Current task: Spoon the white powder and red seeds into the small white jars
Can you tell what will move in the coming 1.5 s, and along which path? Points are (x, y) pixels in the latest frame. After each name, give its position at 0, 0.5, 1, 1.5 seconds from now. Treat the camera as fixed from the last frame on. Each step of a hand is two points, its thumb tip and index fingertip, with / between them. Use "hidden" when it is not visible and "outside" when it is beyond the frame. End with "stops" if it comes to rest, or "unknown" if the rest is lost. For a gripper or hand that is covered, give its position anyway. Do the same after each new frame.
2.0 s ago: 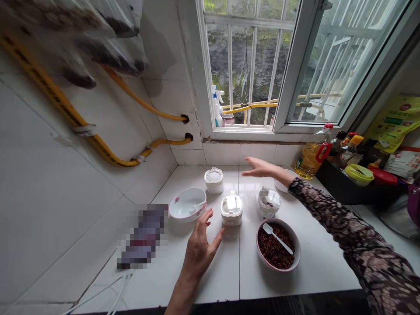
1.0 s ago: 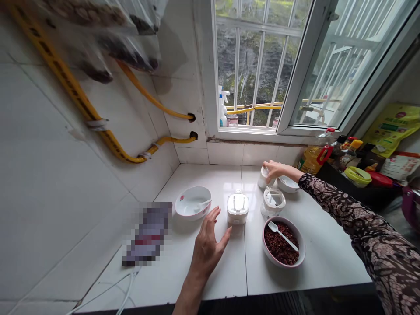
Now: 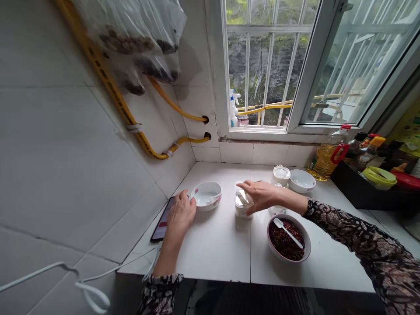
white bowl with pink flowers: (207, 196) (208, 195) (236, 187) (259, 180)
right hand: (247, 214)/(237, 188) (247, 214)/(239, 198) stops

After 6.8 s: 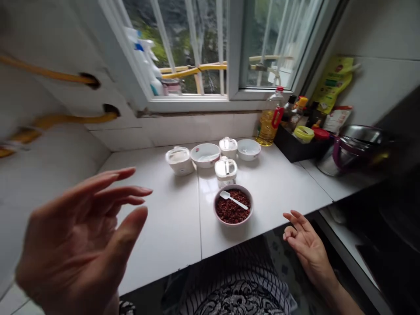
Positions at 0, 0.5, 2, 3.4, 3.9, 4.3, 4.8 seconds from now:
small white jar with open flip lid: (226, 171) (226, 171) (217, 175) (196, 194) stops
left hand: (142, 211)/(106, 173) (220, 163)/(217, 154) (218, 181)/(221, 157) (205, 207)/(186, 169) (201, 207)/(182, 172) (193, 203)/(181, 174) (198, 206)/(187, 182)
right hand: (286, 233)/(289, 210) (300, 239)/(305, 223) (240, 180)/(239, 175) (221, 156)/(220, 164) (223, 160)/(226, 164) (227, 164)/(230, 167) (230, 187)/(234, 190)

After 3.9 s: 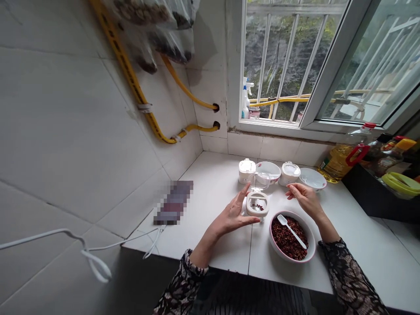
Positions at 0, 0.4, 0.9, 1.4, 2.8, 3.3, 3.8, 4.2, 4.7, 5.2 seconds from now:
bowl of red seeds: (292, 237) (292, 237) (291, 237) (280, 229) stops
small white plastic spoon: (291, 230) (291, 230) (291, 230) (291, 230) (291, 230) (291, 230) (278, 221) (279, 220) (285, 210) (286, 210)
left hand: (259, 221)/(250, 183) (255, 214)/(249, 185) (255, 219)/(251, 193) (250, 213)/(248, 190) (233, 193)/(234, 181) unknown
right hand: (287, 185)/(286, 189) (290, 189)/(290, 193) (289, 214)/(288, 218) (278, 206)/(282, 216) (291, 197)/(293, 190) (298, 202)/(294, 199) (286, 228)/(289, 233) (291, 223)/(294, 231) (293, 202)/(296, 211) (294, 199)/(302, 211)

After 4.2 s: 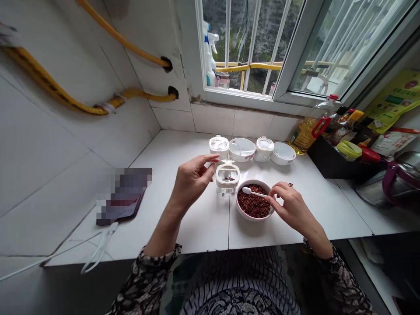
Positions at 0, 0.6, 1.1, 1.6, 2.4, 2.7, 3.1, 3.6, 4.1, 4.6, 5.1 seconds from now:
small white plastic spoon: (256, 193) (267, 174) (269, 176) (274, 180) (276, 183) (272, 183) (264, 172) (254, 172) (271, 182) (267, 179) (266, 186)
left hand: (215, 166)/(220, 158) (206, 168)/(211, 166) (209, 170)/(215, 168) (209, 171)/(215, 169) (241, 217)/(245, 204) (240, 219)/(247, 205) (241, 219)/(245, 202) stops
right hand: (267, 195)/(270, 201) (269, 174)/(272, 182) (270, 171)/(277, 182) (271, 170)/(278, 181) (270, 170)/(276, 182) (270, 171)/(275, 181) (266, 164)/(270, 173) (259, 167)/(258, 174) (263, 168)/(267, 177) (265, 165)/(268, 174) (258, 171)/(266, 179)

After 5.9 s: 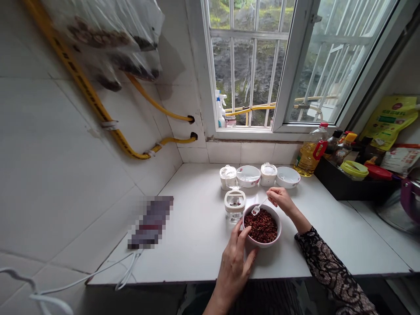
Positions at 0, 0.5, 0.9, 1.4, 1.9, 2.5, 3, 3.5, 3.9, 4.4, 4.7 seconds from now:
small white plastic spoon: (261, 205) (243, 197) (266, 199) (263, 204) (262, 205) (261, 205) (261, 206) (261, 201) (247, 198) (264, 197) (265, 202)
left hand: (248, 245)/(251, 227) (248, 245)/(251, 226) (248, 245)/(251, 227) (249, 245)/(251, 227) (248, 245)/(250, 227) (247, 243)/(252, 232) (248, 244)/(252, 232) (247, 243)/(252, 231) (248, 241)/(252, 231) (248, 236)/(250, 228) (248, 234)/(250, 225)
right hand: (265, 191)/(272, 200) (254, 191)/(255, 198) (270, 191)/(278, 199) (268, 192)/(276, 201) (266, 193)/(275, 201) (266, 193)/(273, 201) (265, 194)/(274, 201) (266, 188)/(273, 198) (255, 191)/(258, 199) (271, 185)/(275, 196) (268, 190)/(275, 199)

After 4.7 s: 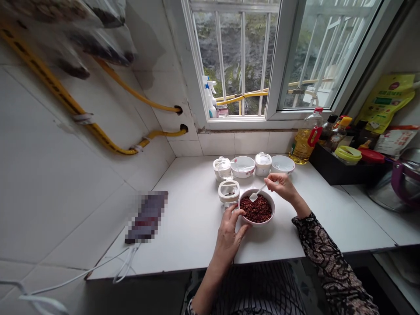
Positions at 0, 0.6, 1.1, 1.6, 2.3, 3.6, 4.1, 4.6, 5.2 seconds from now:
small white plastic spoon: (259, 192) (258, 189) (258, 188) (257, 189) (241, 179) (254, 189) (254, 188) (253, 187) (242, 176)
right hand: (262, 179)/(269, 188) (262, 178)/(269, 188) (263, 178)/(271, 186) (263, 178)/(268, 187) (249, 173)/(253, 183) (258, 178)/(267, 187) (258, 176)/(267, 186) (258, 175)/(265, 185) (252, 171)/(254, 179)

